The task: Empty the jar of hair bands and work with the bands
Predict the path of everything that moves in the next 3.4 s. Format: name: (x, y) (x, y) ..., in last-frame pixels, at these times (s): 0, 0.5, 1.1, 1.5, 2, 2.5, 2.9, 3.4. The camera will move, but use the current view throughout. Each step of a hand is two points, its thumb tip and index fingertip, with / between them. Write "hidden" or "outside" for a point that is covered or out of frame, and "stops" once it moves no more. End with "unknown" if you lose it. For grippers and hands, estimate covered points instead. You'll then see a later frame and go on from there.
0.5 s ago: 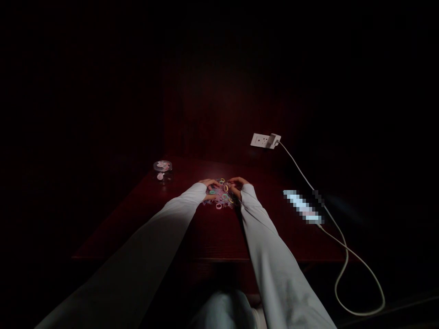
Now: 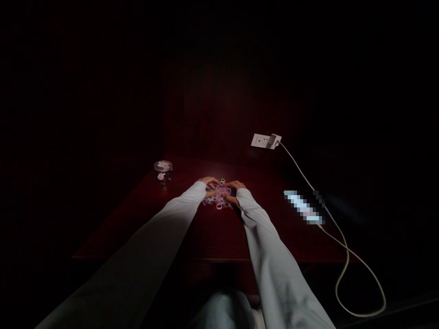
right hand: (224, 195)/(223, 187) (228, 186)/(228, 183) (231, 183)/(228, 179) (227, 192)/(227, 186) (227, 188)/(228, 186) (228, 185)/(228, 183) (224, 193)/(225, 188) (226, 187)/(227, 185)

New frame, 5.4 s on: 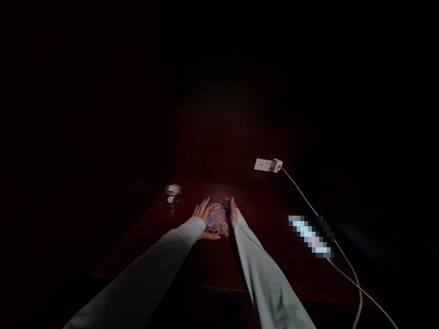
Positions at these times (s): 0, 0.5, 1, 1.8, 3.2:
pile of colorful hair bands: (217, 220) (217, 221) (211, 224) (210, 224) (207, 228)
left hand: (219, 236)/(215, 203) (217, 233)/(219, 204) (209, 204)/(213, 200) (208, 198)/(214, 201) (214, 211)/(213, 209)
right hand: (232, 197)/(220, 197) (215, 195)/(210, 200) (226, 194)/(214, 199) (221, 205)/(224, 223) (213, 213)/(211, 211)

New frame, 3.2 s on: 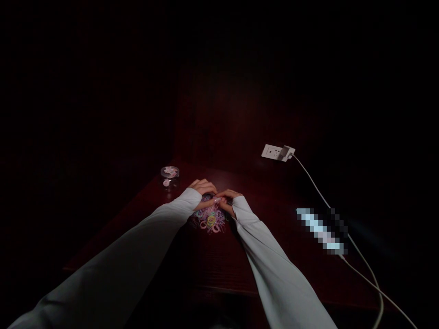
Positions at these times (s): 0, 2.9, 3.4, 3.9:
left hand: (217, 199)/(217, 197) (210, 201)/(208, 204) stops
right hand: (216, 201)/(213, 198) (204, 199)/(210, 199) (211, 200)/(214, 200) unknown

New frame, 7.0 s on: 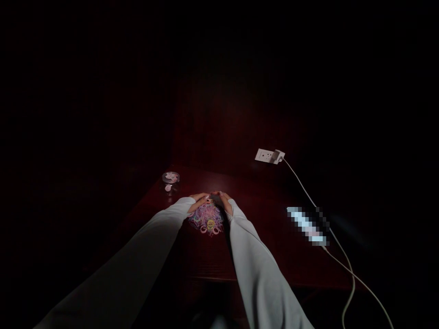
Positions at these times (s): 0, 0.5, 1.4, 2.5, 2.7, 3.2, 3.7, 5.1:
small bluish hair band: hidden hidden hidden (211, 200) (216, 199) (221, 197) (214, 192) hidden
left hand: (205, 196)/(210, 196) (205, 193)/(210, 196) (210, 198)/(209, 203) (208, 196)/(208, 201) (211, 207)/(212, 201) (212, 237)/(221, 217) (209, 219)/(214, 203) (199, 187)/(203, 193)
right hand: (219, 191)/(210, 195) (209, 207)/(210, 205) (211, 201)/(211, 201) (213, 201)/(214, 202) (216, 196)/(218, 200) (222, 190)/(223, 198) (219, 189)/(215, 192) unknown

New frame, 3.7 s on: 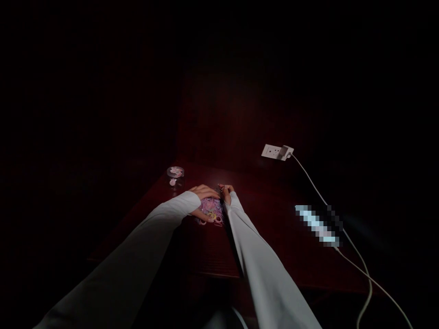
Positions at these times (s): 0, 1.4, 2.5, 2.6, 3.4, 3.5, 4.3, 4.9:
left hand: (214, 214)/(220, 198) (204, 182)/(209, 188) (198, 169)/(206, 183) (198, 171)/(206, 183) (204, 183)/(203, 187) (204, 183)/(203, 188) (209, 185)/(209, 192) (210, 186)/(207, 192)

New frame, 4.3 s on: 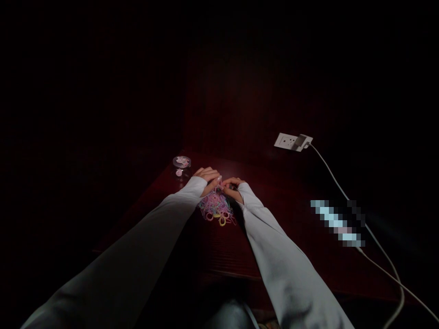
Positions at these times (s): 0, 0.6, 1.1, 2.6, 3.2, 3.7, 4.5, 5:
small purple hair band: (222, 186) (221, 187) (218, 189) (243, 175) (245, 188) (242, 189) hidden hidden
right hand: (218, 186)/(219, 187) (216, 188)/(218, 189) (214, 191)/(215, 189) (242, 178)/(242, 181) (244, 188)/(247, 193) (242, 181)/(242, 181) (212, 197)/(212, 195) (213, 195)/(214, 196)

